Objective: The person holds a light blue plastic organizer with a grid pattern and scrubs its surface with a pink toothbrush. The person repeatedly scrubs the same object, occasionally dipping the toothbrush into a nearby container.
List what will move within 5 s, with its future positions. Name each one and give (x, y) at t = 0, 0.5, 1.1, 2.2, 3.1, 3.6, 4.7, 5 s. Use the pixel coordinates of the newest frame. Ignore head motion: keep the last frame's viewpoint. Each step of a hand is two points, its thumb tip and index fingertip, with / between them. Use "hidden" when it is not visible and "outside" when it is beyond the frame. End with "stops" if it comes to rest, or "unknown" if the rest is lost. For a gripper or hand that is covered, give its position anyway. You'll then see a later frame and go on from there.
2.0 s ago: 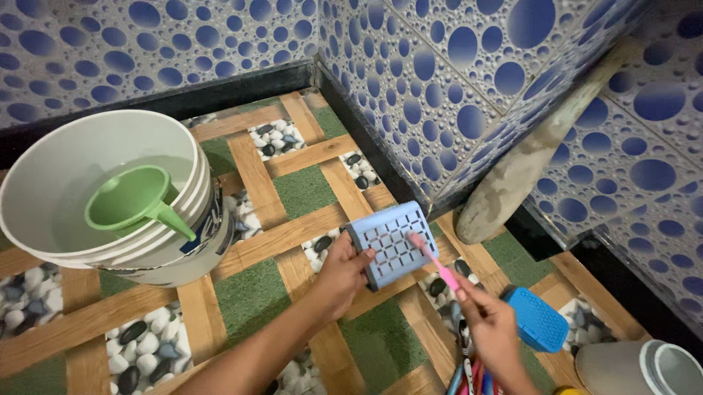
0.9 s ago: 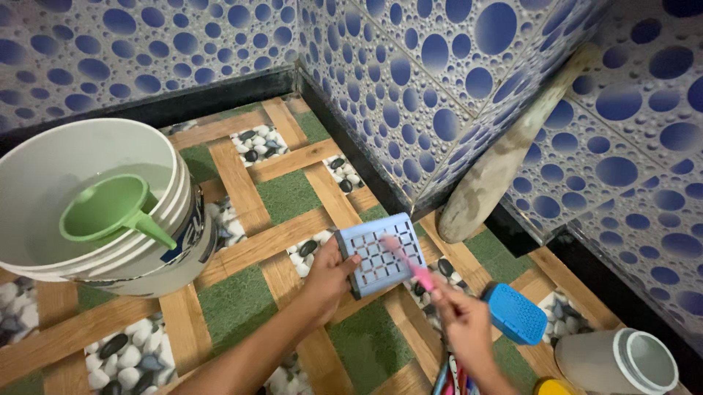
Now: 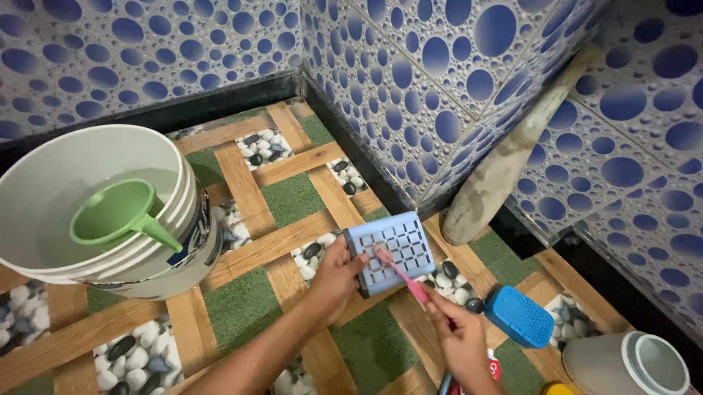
light blue grid-pattern plastic organizer: (389, 252) (385, 254) (385, 251) (386, 247) (386, 249) (381, 251) (377, 243) (374, 239)
pink toothbrush: (413, 285) (428, 265) (400, 285) (393, 275) (394, 279) (425, 258) (413, 279) (393, 297)
left hand: (368, 254)/(372, 238) (366, 259)/(371, 242) (366, 260)/(372, 238) (350, 239)/(364, 236) (352, 243)/(367, 235) (350, 244)/(365, 239) (346, 240)/(358, 233) (346, 232)/(359, 227)
right hand: (431, 300)/(429, 278) (437, 291)/(434, 276) (415, 305)/(410, 284) (410, 302)/(402, 275) (418, 304)/(405, 277) (440, 290)/(431, 271) (428, 304)/(422, 291) (415, 321)/(411, 294)

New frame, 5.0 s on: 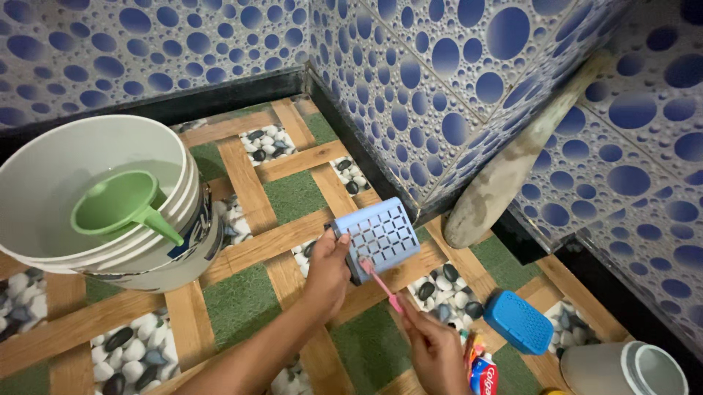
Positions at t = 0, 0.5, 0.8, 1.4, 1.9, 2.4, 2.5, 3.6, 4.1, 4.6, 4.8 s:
light blue grid-pattern plastic organizer: (376, 239) (377, 239) (379, 237) (377, 233) (384, 256) (385, 258) (384, 254) (376, 246) (383, 252) (391, 262) (389, 257)
pink toothbrush: (392, 298) (407, 296) (398, 305) (423, 292) (439, 266) (424, 270) (400, 280) (415, 291) (396, 300) (399, 290) (411, 286)
left hand: (347, 232)/(361, 226) (346, 235)/(358, 229) (346, 231)/(358, 223) (341, 229)/(355, 223) (354, 240)/(366, 236) (355, 247)/(369, 242) (353, 244)/(366, 237) (345, 240)/(357, 233) (349, 240)/(363, 236) (345, 235)/(366, 241) (347, 239)/(360, 244)
right hand: (413, 323)/(410, 296) (424, 323)/(413, 303) (421, 330)/(410, 319) (436, 319)/(433, 296) (451, 288)/(452, 268) (432, 300)/(430, 279) (419, 308)/(408, 285) (428, 315)/(423, 294) (411, 319)/(407, 299) (415, 312)/(410, 288) (427, 308)/(422, 282)

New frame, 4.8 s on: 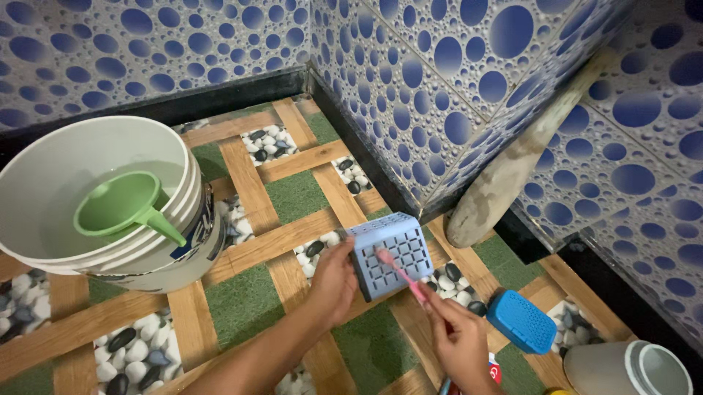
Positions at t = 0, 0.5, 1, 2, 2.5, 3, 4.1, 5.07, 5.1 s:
light blue grid-pattern plastic organizer: (391, 257) (383, 246) (389, 246) (392, 254) (396, 254) (386, 240) (386, 221) (395, 231) (395, 231)
pink toothbrush: (413, 285) (423, 266) (401, 283) (399, 281) (428, 274) (444, 259) (415, 282) (444, 270) (445, 269)
left hand: (349, 238)/(362, 244) (362, 250)/(375, 253) (364, 247)/(379, 248) (369, 249)/(384, 246) (358, 238)/(370, 241) (363, 245)/(377, 247) (372, 252)/(382, 244) (381, 260)/(390, 250) (382, 261)/(391, 250)
right hand: (430, 308)/(424, 282) (431, 299)/(429, 274) (418, 308)/(415, 283) (408, 307)/(408, 283) (444, 302)/(438, 278) (453, 286)/(457, 266) (431, 305)/(425, 283) (449, 302)/(447, 284) (453, 301)/(453, 281)

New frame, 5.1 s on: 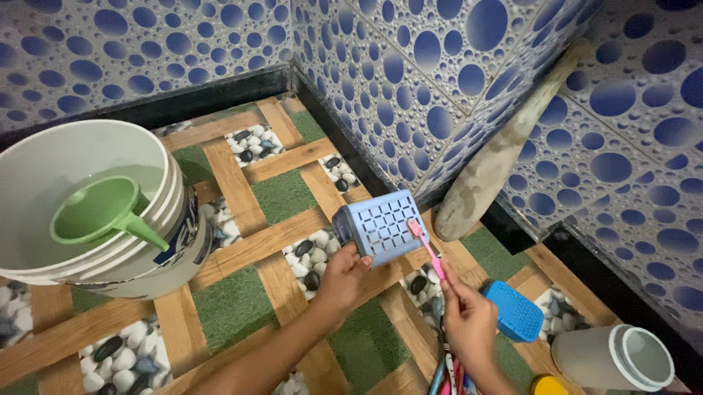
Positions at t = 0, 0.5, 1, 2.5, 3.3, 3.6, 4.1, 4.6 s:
light blue grid-pattern plastic organizer: (383, 227) (386, 229) (389, 228) (385, 238) (393, 236) (392, 236) (416, 236) (451, 255)
pink toothbrush: (435, 262) (426, 269) (394, 283) (397, 290) (401, 268) (439, 253) (509, 274) (639, 332)
left hand: (371, 257)/(380, 246) (371, 259)/(379, 254) (372, 256)/(379, 249) (368, 266)/(377, 262) (377, 265)/(384, 257) (376, 263)/(386, 257) (398, 262)/(405, 257) (426, 277)/(434, 271)
right hand: (443, 294)/(443, 275) (432, 294)/(424, 295) (411, 304)/(408, 280) (406, 304)/(403, 282) (413, 289)/(409, 267) (448, 278)/(450, 261) (512, 303)/(516, 282) (651, 360)/(648, 346)

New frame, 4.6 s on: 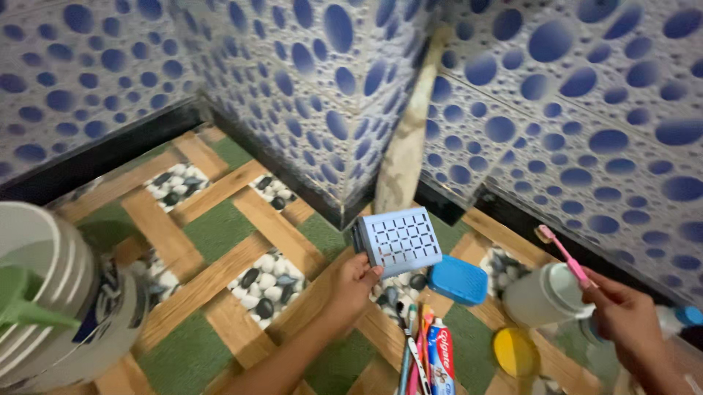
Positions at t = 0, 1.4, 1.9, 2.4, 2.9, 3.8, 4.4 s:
light blue grid-pattern plastic organizer: (399, 242) (423, 265) (414, 259) (400, 254) (363, 237) (315, 236) (315, 237)
pink toothbrush: (573, 264) hidden (558, 303) (611, 307) (448, 249) (377, 239) (362, 269)
left hand: (381, 270)/(387, 262) (402, 288)/(409, 280) (392, 283)/(399, 273) (382, 274)/(390, 264) (348, 261)/(355, 255) (307, 264)/(314, 255) (308, 262)/(314, 255)
right hand: (587, 286)/(583, 274) (552, 295)/(556, 289) (553, 297)/(563, 301) (638, 313)/(639, 324) (484, 261)/(475, 264) (396, 254)/(396, 245) (383, 296)/(369, 281)

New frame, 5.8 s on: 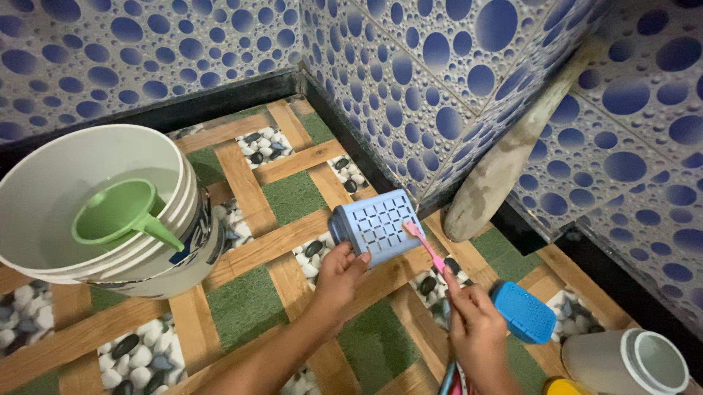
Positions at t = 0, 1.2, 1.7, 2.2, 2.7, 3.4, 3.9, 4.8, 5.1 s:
light blue grid-pattern plastic organizer: (377, 227) (392, 251) (395, 245) (393, 248) (376, 225) (375, 239) (368, 233) (377, 237) (373, 247)
pink toothbrush: (437, 260) (423, 259) (408, 251) (399, 258) (405, 273) (436, 262) (421, 276) (402, 279) (420, 266)
left hand: (368, 251)/(375, 240) (373, 266)/(383, 262) (374, 259)/(384, 251) (362, 250)/(378, 253) (359, 255)/(367, 238) (354, 244)/(345, 238) (348, 238)/(360, 232) (349, 241)/(366, 242) (352, 239)/(364, 246)
right hand: (452, 310)/(445, 281) (438, 306)/(431, 273) (435, 294)/(420, 261) (422, 297)/(409, 270) (433, 312)/(422, 291) (451, 296)/(451, 272) (436, 307)/(431, 278) (416, 309)/(413, 285) (428, 301)/(430, 274)

